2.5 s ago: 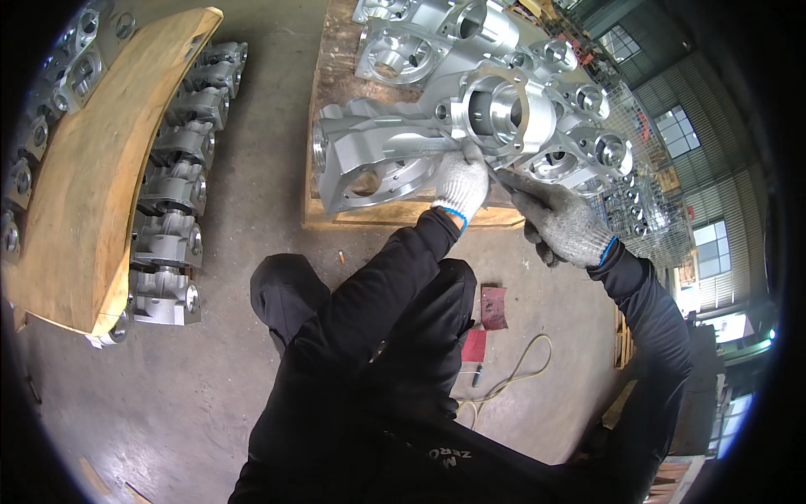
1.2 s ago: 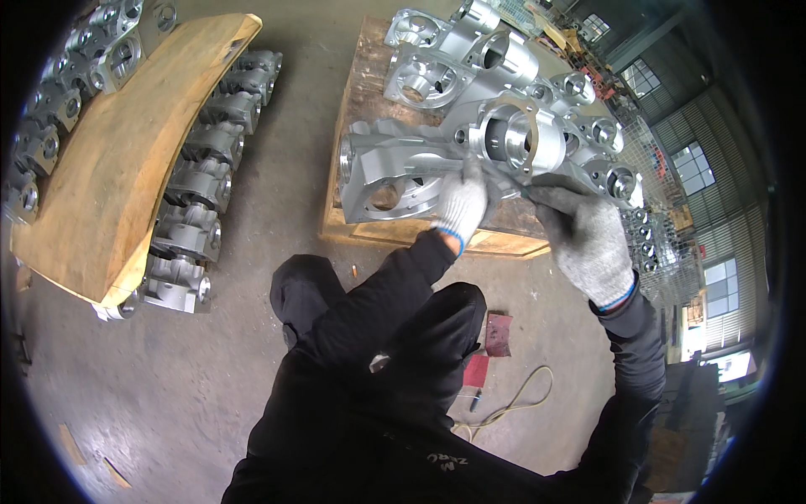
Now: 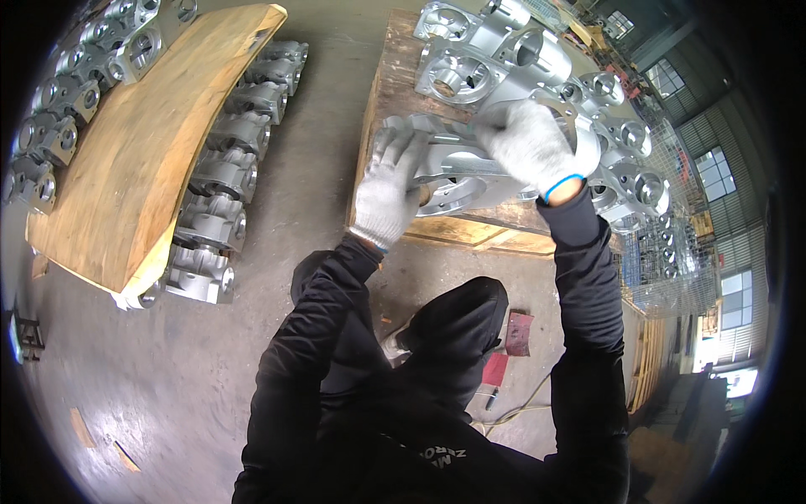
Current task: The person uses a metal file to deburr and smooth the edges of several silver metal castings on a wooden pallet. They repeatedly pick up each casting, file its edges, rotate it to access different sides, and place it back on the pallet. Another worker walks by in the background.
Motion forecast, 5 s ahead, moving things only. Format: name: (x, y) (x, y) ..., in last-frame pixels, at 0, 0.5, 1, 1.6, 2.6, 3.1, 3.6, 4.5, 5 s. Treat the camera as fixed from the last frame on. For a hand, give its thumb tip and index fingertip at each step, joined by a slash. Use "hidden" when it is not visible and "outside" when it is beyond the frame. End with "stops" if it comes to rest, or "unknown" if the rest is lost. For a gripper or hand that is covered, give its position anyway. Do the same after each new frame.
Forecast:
metal file with green-black handle: (474, 127) (417, 122) (401, 125) (387, 115) (409, 113) (398, 113) (394, 111) (398, 125) (414, 136)
large silver metal casting: (504, 170) (494, 168) (496, 164) (494, 154) (500, 160) (500, 158) (499, 154) stops
left hand: (411, 183)/(414, 136) (399, 199)/(380, 159) (401, 200)/(381, 161) (396, 185)/(381, 154) (394, 180)/(382, 155) (393, 180)/(380, 151) (392, 179)/(382, 154) (391, 178)/(382, 152) (393, 178)/(378, 147)
right hand: (479, 132)/(480, 135) (431, 121)/(433, 122) (418, 118)/(423, 119) (409, 122)/(403, 116) (432, 121)/(416, 118) (431, 121)/(417, 117) (435, 118)/(420, 113) (437, 145)/(425, 136) (443, 152)/(428, 147)

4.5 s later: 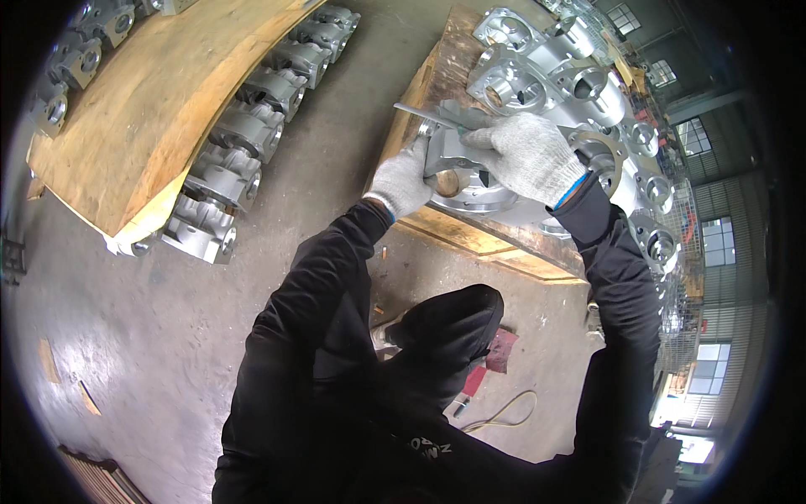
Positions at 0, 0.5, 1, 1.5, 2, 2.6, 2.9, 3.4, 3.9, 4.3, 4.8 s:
metal file with green-black handle: (458, 127) (473, 144) (469, 162) (449, 147) (466, 130) (614, 168) (614, 219) (612, 256) (597, 252) (606, 253) (601, 214)
large silver metal casting: (535, 180) (532, 177) (535, 173) (538, 171) (528, 175) (516, 170) (522, 176) (540, 187) (545, 192) (542, 194) (509, 170)
left hand: (428, 175)/(424, 146) (429, 175)/(421, 140) (429, 172)/(421, 143) (427, 173)/(418, 138) (423, 173)/(416, 134) (431, 103)/(428, 106) (415, 97)/(415, 103) (451, 75)/(446, 66) (616, 158)/(615, 147) (601, 138)/(594, 123) (596, 141)/(597, 122)
right hand: (494, 159)/(483, 147) (498, 169)/(483, 158) (497, 198)/(478, 178) (485, 188)/(472, 173) (492, 150)/(482, 146) (618, 214)/(638, 184) (613, 271)/(637, 250) (600, 298)/(601, 282) (581, 273)/(579, 262) (585, 262)/(584, 259) (582, 214)/(576, 208)

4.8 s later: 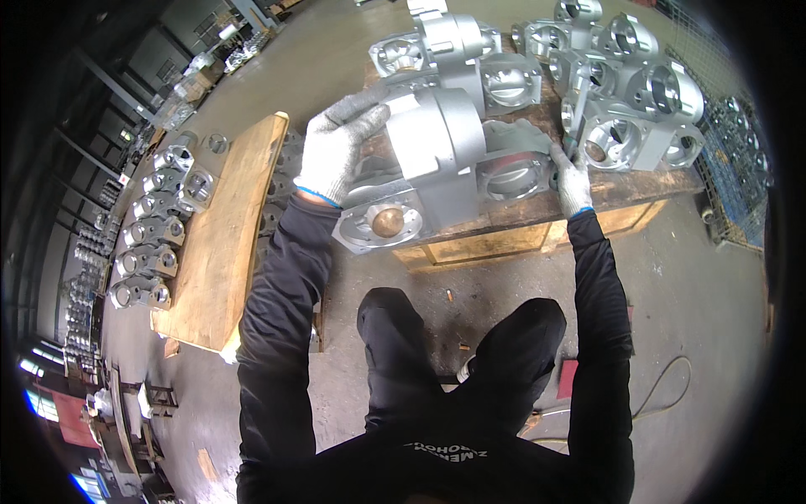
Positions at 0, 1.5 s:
metal file with green-black handle: (578, 123) (388, 108)
left hand: (379, 115)/(380, 97) (377, 149)/(383, 137)
right hand: (553, 144)/(555, 142) (438, 123)/(405, 105)

